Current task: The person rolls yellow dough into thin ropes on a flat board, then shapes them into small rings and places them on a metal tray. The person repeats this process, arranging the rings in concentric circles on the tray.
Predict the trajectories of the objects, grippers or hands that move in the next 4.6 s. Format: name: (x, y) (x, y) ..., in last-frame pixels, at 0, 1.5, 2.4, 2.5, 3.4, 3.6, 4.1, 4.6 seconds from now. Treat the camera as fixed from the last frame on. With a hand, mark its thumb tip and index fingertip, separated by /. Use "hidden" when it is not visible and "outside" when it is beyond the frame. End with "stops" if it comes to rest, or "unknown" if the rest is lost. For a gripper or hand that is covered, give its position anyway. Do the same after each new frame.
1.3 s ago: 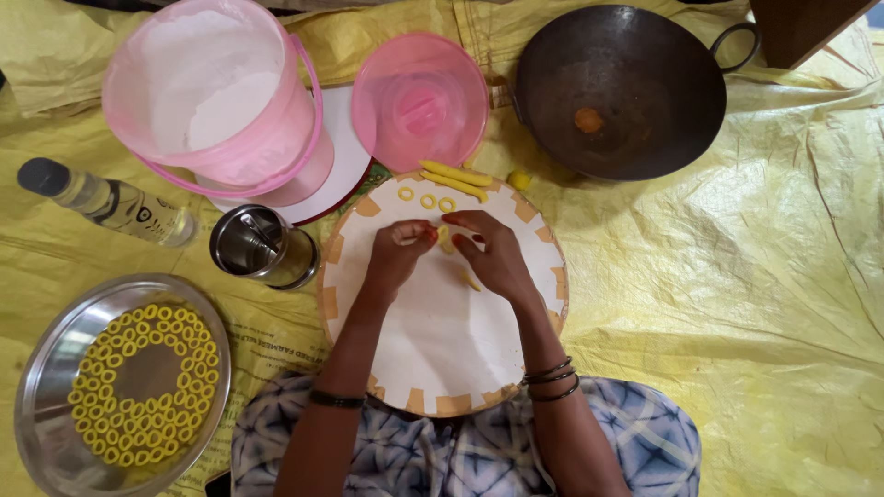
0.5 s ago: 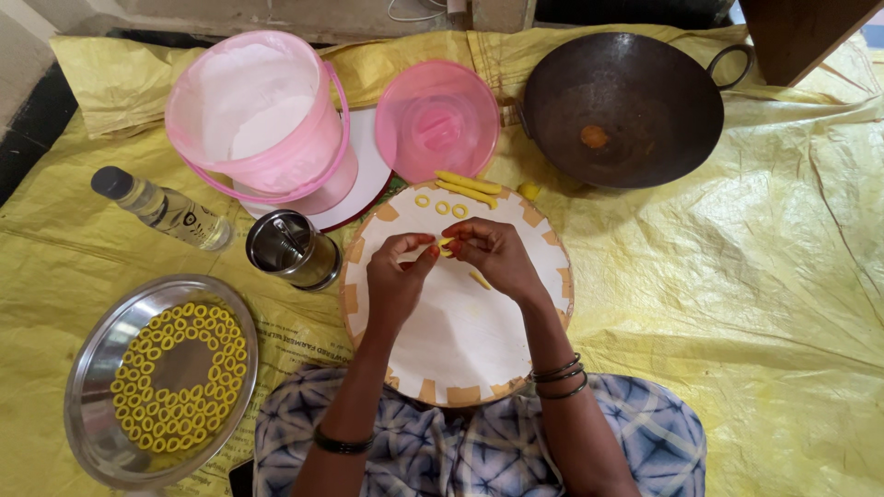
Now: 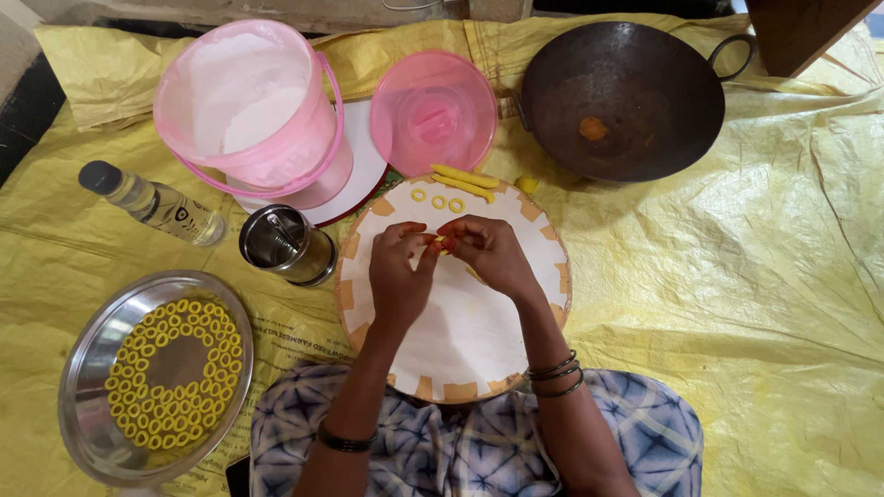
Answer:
round steel tray of dough rings: (156, 378) (156, 378) (156, 378) (165, 370) (158, 368) (181, 332) (406, 296) (426, 286)
yellow dough ring: (439, 242) (431, 244) (437, 283) (418, 298) (425, 302) (455, 286) (524, 273) (414, 311)
left hand: (434, 246)/(431, 240) (422, 243)/(433, 244) (244, 342)/(202, 354) (203, 393)/(175, 429) (195, 434)/(191, 439) (189, 430)/(190, 429) (327, 348)/(327, 332) (345, 332)/(341, 328)
right hand: (448, 243)/(442, 236) (451, 236)/(436, 222) (439, 255)/(432, 249) (425, 266)/(417, 260) (448, 263)/(435, 257) (480, 243)/(465, 233) (540, 232)/(530, 218) (433, 269)/(423, 243)

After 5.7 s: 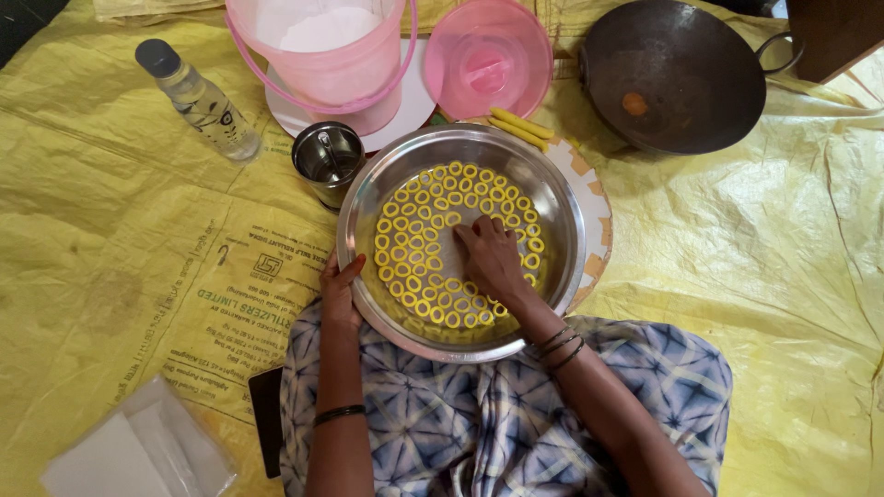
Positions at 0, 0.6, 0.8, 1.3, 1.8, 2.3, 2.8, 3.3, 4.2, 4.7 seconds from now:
round steel tray of dough rings: (461, 243) (441, 247) (443, 246) (441, 249) (409, 262) (411, 269) (410, 258) stops
yellow dough ring: (453, 218) (453, 218) (453, 218) (431, 218) (407, 230) (407, 230) (407, 230) hidden hidden hidden
yellow dough ring: (497, 149) (497, 149) (497, 149) (497, 149) (497, 149) (497, 149) (521, 146) (424, 215) (420, 223) (418, 221)
left hand: (362, 257)/(353, 237) (344, 268)/(336, 243) (346, 267)/(339, 248) (345, 274)/(324, 261) (310, 287)/(289, 279) (310, 294)/(287, 280) (306, 280)/(288, 266) stops
right hand: (466, 245)/(456, 228) (521, 221)/(502, 209) (465, 240)/(465, 235) (454, 244)/(437, 223) (584, 189)/(582, 179) (520, 168)/(524, 152) (518, 148)/(525, 140) (425, 223)/(425, 211) (428, 237)/(423, 231) (482, 175)/(478, 168)

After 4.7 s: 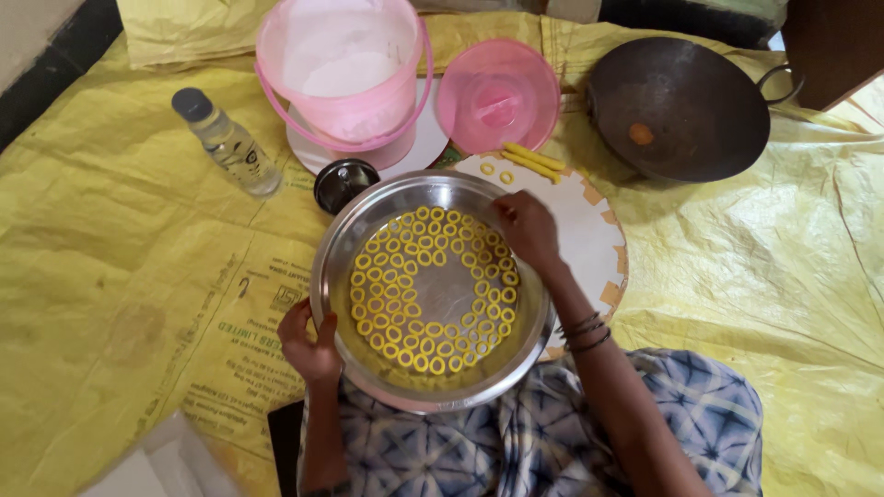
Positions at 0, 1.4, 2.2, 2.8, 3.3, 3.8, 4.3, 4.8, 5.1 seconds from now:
yellow dough ring: (506, 177) (453, 285) (453, 274) hidden hidden hidden hidden hidden hidden
yellow dough ring: (486, 168) (486, 168) (486, 168) (484, 177) (461, 208) (436, 243) (443, 287) hidden hidden
left hand: (332, 317)/(317, 304) (330, 311)/(310, 306) (435, 302)/(441, 285) (484, 172)/(477, 164) (481, 171)/(474, 158) (443, 243)/(436, 241) (442, 296)/(433, 290) (451, 295)/(444, 288) (441, 291)/(442, 287)
right hand: (500, 215)/(496, 208) (461, 276)/(458, 262) (499, 244)/(491, 232) (550, 202)/(545, 194) (550, 197)/(543, 191) (521, 207)/(515, 198) (500, 222)/(493, 212) stops

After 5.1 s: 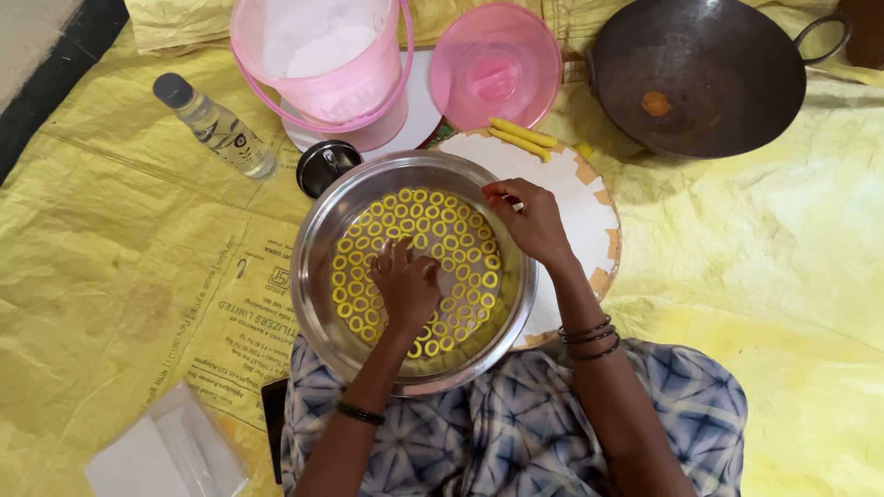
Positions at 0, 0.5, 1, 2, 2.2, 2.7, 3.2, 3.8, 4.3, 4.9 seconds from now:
round steel tray of dough rings: (414, 273) (414, 273) (414, 273) (413, 288) (403, 304) (403, 303) (397, 303) (397, 303) (397, 303) (400, 292)
yellow dough ring: hidden hidden hidden (519, 197) (521, 196) (517, 196) (450, 246) (441, 256) hidden hidden
left hand: (433, 272)/(434, 267) (427, 269)/(434, 264) (433, 277)/(435, 272) (484, 186)/(478, 178) (473, 197)/(465, 191) (454, 194)/(455, 172) (421, 233)/(420, 220) (432, 306)/(420, 293) (433, 306)/(422, 292) (305, 326)/(301, 338)
right hand: (492, 201)/(486, 190) (501, 199)/(495, 187) (503, 194)/(496, 183) (526, 228)/(523, 217) (531, 203)/(528, 196) (521, 196)/(521, 190) (452, 245)/(448, 240) (453, 263)/(443, 257) (475, 246)/(463, 241) (506, 231)/(511, 215)

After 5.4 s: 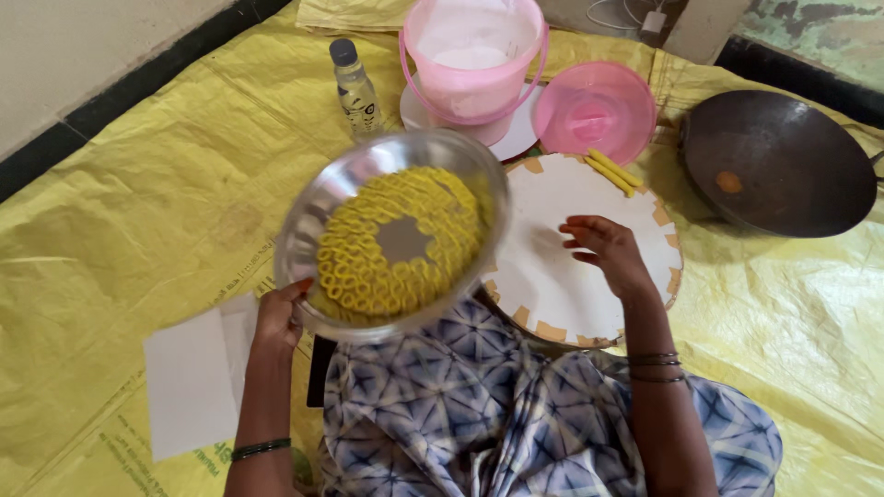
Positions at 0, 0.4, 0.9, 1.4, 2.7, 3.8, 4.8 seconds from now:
round steel tray of dough rings: (392, 235) (297, 225) (306, 230) (295, 226) stops
small yellow dough piece: (598, 254) (598, 254) (598, 254) (598, 254) (622, 250) (630, 250) (620, 250)
left hand: (300, 281)/(311, 278) (296, 278)/(293, 285) (308, 273)/(311, 277) (512, 253)/(501, 220) (549, 255)/(536, 223) stops
right hand: (578, 232)/(570, 225) (622, 245)/(618, 239) (617, 247)/(612, 242) (646, 262)/(645, 248) (620, 247)/(611, 243) (615, 247)/(607, 251) (618, 244)/(600, 255)

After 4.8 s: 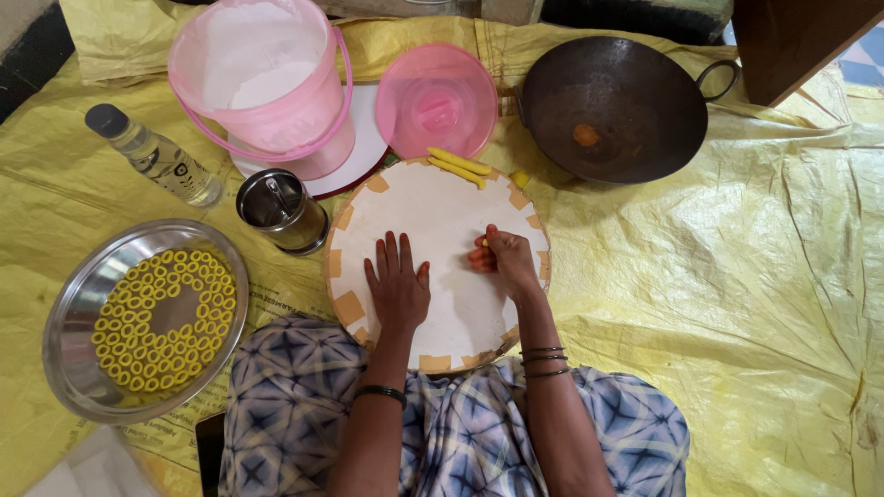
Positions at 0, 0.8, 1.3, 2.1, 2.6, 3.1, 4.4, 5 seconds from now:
small yellow dough piece: (485, 242) (474, 235) (463, 238) hidden hidden (504, 240) (492, 246) hidden
thick yellow dough rope: (456, 171) (456, 171) (456, 171) (459, 167) (468, 220) stops
left hand: (427, 263)/(401, 236) (425, 257)/(400, 230) (422, 240)/(402, 209) stops
right hand: (489, 229)/(477, 245) (473, 237)/(478, 226) (462, 241)/(472, 235) (478, 184)/(491, 180) (495, 244)/(501, 232) (515, 244)/(513, 236) (501, 252)/(505, 241) (486, 254)/(497, 237)

